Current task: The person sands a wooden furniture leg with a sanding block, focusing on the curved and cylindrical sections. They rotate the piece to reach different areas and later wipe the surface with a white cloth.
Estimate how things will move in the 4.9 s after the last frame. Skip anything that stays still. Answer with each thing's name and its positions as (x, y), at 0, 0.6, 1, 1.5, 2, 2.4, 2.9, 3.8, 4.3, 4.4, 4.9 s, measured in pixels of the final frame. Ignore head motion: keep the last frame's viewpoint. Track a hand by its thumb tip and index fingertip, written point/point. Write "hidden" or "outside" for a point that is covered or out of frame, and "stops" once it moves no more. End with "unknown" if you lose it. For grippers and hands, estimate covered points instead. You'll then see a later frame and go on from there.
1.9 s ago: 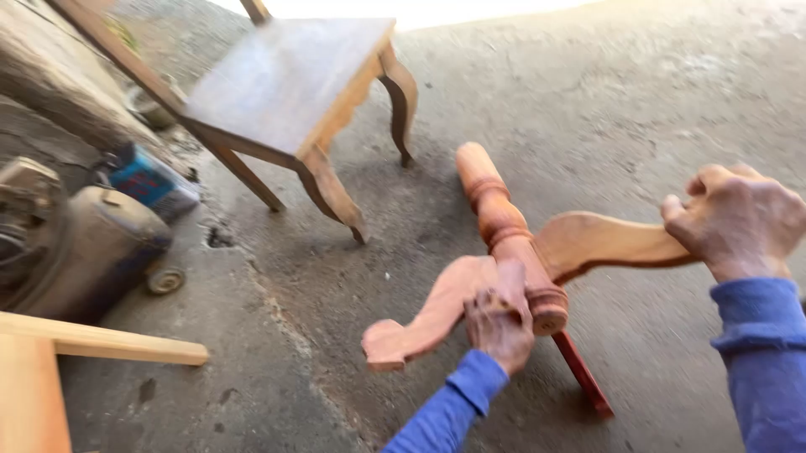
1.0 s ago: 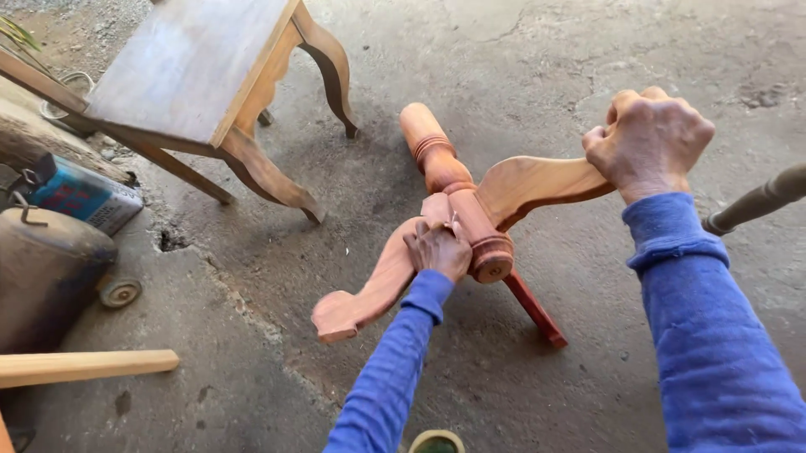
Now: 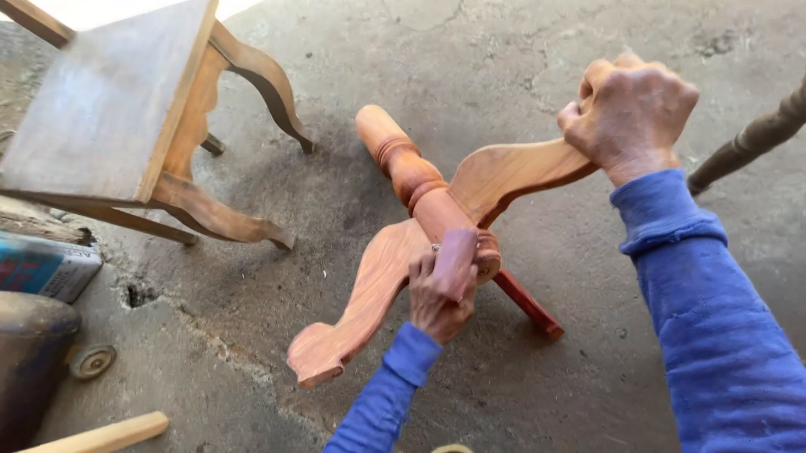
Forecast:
three-legged wooden pedestal base: (441, 214) (442, 215) (431, 229) (419, 231) (414, 231) (420, 230) (439, 223) (438, 219) (419, 211) (423, 207) (465, 190)
folded maroon sandpaper: (455, 260) (378, 341) (390, 351) (445, 290) (455, 284) (450, 297) (422, 318) (271, 310) (330, 240) (358, 231) (372, 219)
left hand: (476, 261)/(472, 249) (397, 330)/(398, 317) (399, 340)/(397, 326) (445, 306)/(433, 271) (463, 290)/(452, 261) (464, 298)/(458, 273) (441, 326)/(438, 311) (256, 314)/(294, 282) (336, 253)/(364, 239) (347, 246)/(371, 227) (355, 233)/(374, 214)
right hand: (580, 102)/(595, 102) (594, 102)/(607, 93) (567, 123)/(591, 101) (552, 128)/(585, 122) (546, 132)/(567, 129) (544, 128)/(577, 124) (587, 117)/(614, 111) (583, 114)/(602, 99) (595, 158)/(621, 135) (564, 201)/(576, 170) (522, 293)/(533, 277)

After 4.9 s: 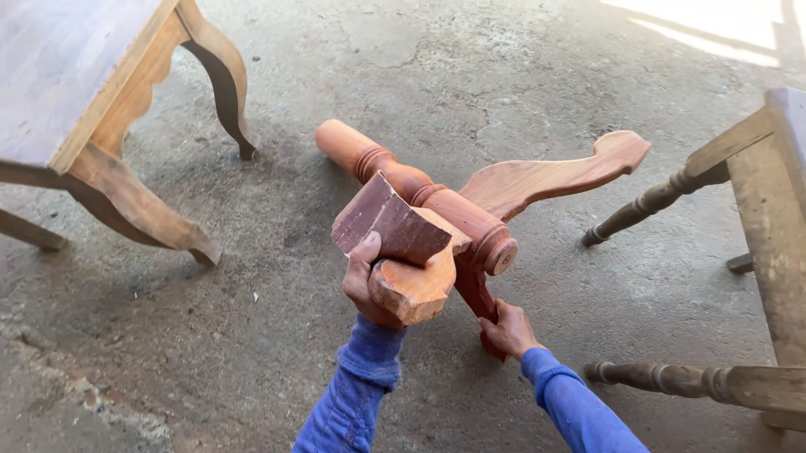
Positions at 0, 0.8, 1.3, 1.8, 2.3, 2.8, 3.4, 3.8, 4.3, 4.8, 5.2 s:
three-legged wooden pedestal base: (453, 211) (433, 277) (426, 302) (411, 311) (430, 302) (424, 303) (434, 312) (405, 301) (426, 306) (407, 304) (435, 303)
folded maroon sandpaper: (388, 224) (405, 215) (527, 267) (486, 296) (421, 255) (421, 268) (429, 261) (436, 276) (394, 279) (458, 303) (408, 295)
left hand: (369, 236)/(389, 219) (393, 222)/(418, 228) (527, 287)/(535, 297) (499, 328)/(506, 303) (434, 270)/(435, 271) (430, 268)/(431, 275) (444, 264)/(436, 286) (452, 292)/(456, 276) (425, 292)/(435, 295) (483, 327)/(482, 302) (441, 310)/(437, 299)
right hand: (480, 318)/(487, 304) (411, 385)/(417, 375) (443, 423)/(446, 418) (578, 350)/(589, 295) (552, 310)/(546, 281) (556, 314)/(554, 291) (553, 308)/(542, 292) (554, 313)/(544, 295) (550, 308)/(540, 298) (547, 308)/(534, 300) (554, 308)/(536, 302)

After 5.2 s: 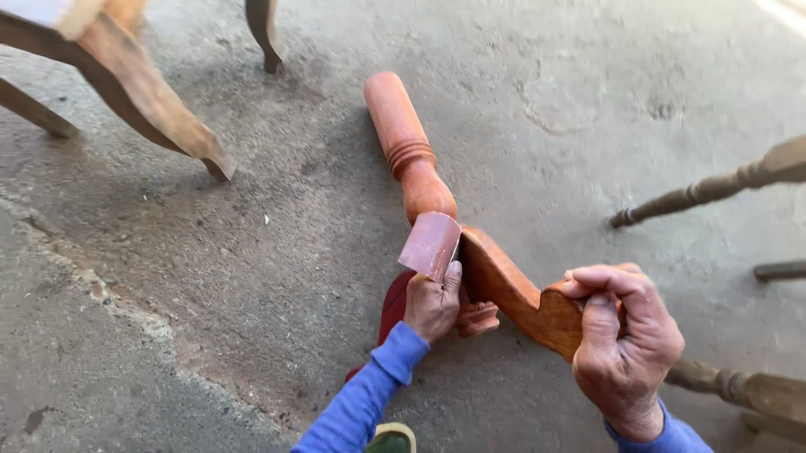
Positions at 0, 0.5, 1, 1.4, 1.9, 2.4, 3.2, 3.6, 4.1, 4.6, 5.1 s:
three-legged wooden pedestal base: (469, 258) (463, 261) (481, 266) (468, 260) (468, 259) (487, 273) (448, 256) (495, 278) stops
folded maroon sandpaper: (429, 244) (440, 205) (457, 202) (447, 200) (425, 226) (454, 231) (501, 234) (483, 214) (482, 216) (479, 218) (476, 219)
left hand: (463, 266)/(458, 254) (455, 223)/(457, 226) (471, 221)/(467, 232) (464, 217)/(463, 211) (447, 252)/(450, 277) (472, 253)/(470, 270) (513, 258)/(519, 247) (489, 234)/(491, 247) (488, 235)/(492, 240) (489, 237)/(493, 236) (490, 242)/(489, 242)

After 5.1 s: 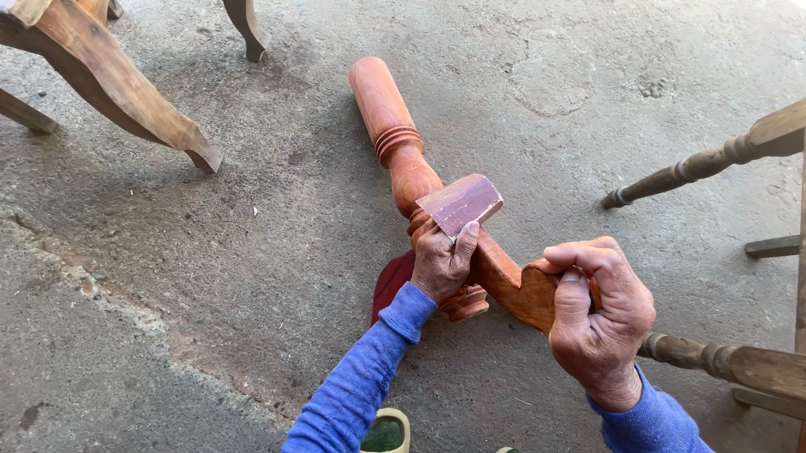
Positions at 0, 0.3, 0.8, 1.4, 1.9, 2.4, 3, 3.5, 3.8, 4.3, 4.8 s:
three-legged wooden pedestal base: (479, 259) (472, 258) (430, 247) (483, 263) (490, 262) (487, 263) (487, 264) (476, 257) (477, 261) (474, 262) (483, 258)
folded maroon sandpaper: (460, 205) (446, 200) (485, 228) (462, 200) (463, 209) (461, 214) (460, 214) (448, 198) (457, 195) (442, 197) (448, 207)
left hand: (474, 227)/(474, 228) (464, 223)/(469, 226) (498, 261)/(501, 244) (473, 222)/(475, 230) (479, 235)/(484, 226) (476, 246)/(481, 238) (475, 244)/(481, 231) (462, 221)/(465, 238) (473, 231)/(467, 253) (459, 213)/(451, 236) (469, 234)/(467, 235)

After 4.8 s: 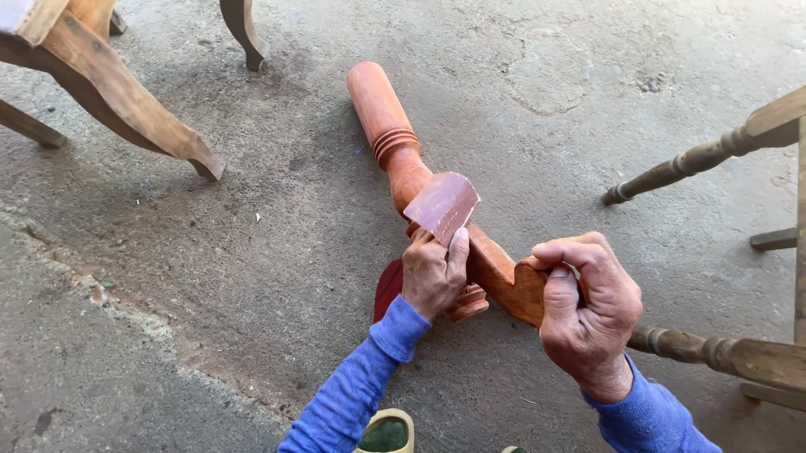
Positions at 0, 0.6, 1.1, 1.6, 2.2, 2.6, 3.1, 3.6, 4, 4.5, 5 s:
three-legged wooden pedestal base: (474, 254) (471, 257) (469, 259) (445, 254) (450, 255) (478, 261) (486, 290) (495, 244) (503, 297) (462, 235) (508, 271)
folded maroon sandpaper: (442, 206) (439, 215) (433, 220) (396, 237) (429, 173) (461, 190) (486, 165) (593, 232) (555, 215) (566, 210) (541, 211)
left hand: (463, 233)/(462, 233) (463, 237)/(463, 237) (461, 242)/(460, 235) (421, 243)/(417, 227) (450, 202)/(444, 224) (471, 206)/(460, 223) (509, 178)/(519, 187) (602, 312)/(578, 288) (595, 267)/(553, 253) (600, 253)/(565, 263) (588, 272)/(571, 245)
right hand: (565, 260)/(546, 254) (563, 260)/(544, 254) (563, 260)/(542, 251) (563, 261)/(543, 254) (561, 263)/(543, 254) (570, 255)/(554, 242) (540, 277)/(559, 234) (510, 297)/(557, 245) (493, 304)/(513, 242) (470, 294)/(481, 251) (474, 285)/(485, 252)

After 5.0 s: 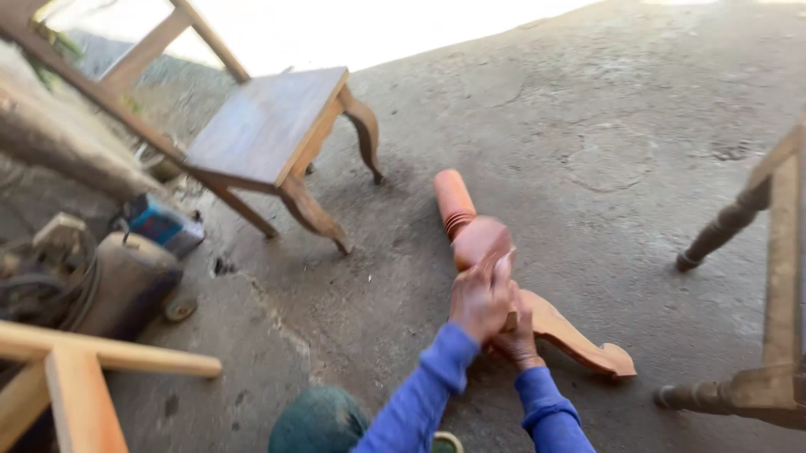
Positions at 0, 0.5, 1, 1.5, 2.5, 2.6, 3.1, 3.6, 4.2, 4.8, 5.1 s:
three-legged wooden pedestal base: (514, 302) (507, 290) (512, 284) (518, 293) (525, 290) (522, 293) (526, 286) (517, 286) stops
folded maroon sandpaper: (481, 243) (476, 277) (491, 290) (503, 269) (523, 265) (517, 274) (508, 305) (494, 256) (509, 303) (494, 250) (488, 249)
left hand: (513, 279)/(511, 266) (503, 290)/(507, 277) (519, 307)/(517, 284) (521, 299)/(521, 293) (529, 300)/(538, 282) (532, 305)/(522, 295) (533, 319)/(530, 299) (518, 286)/(516, 271) (531, 313)/(527, 294) (520, 279)/(522, 268) (515, 284)/(516, 264)
right hand: (486, 310)/(497, 288) (482, 298)/(489, 274) (475, 304)/(488, 274) (474, 306)/(482, 285) (480, 306)/(486, 284) (481, 300)/(484, 289) (495, 292)/(493, 277) (481, 303)/(481, 290) (486, 290)/(488, 280) (482, 305)/(490, 290) (477, 311)/(490, 288)

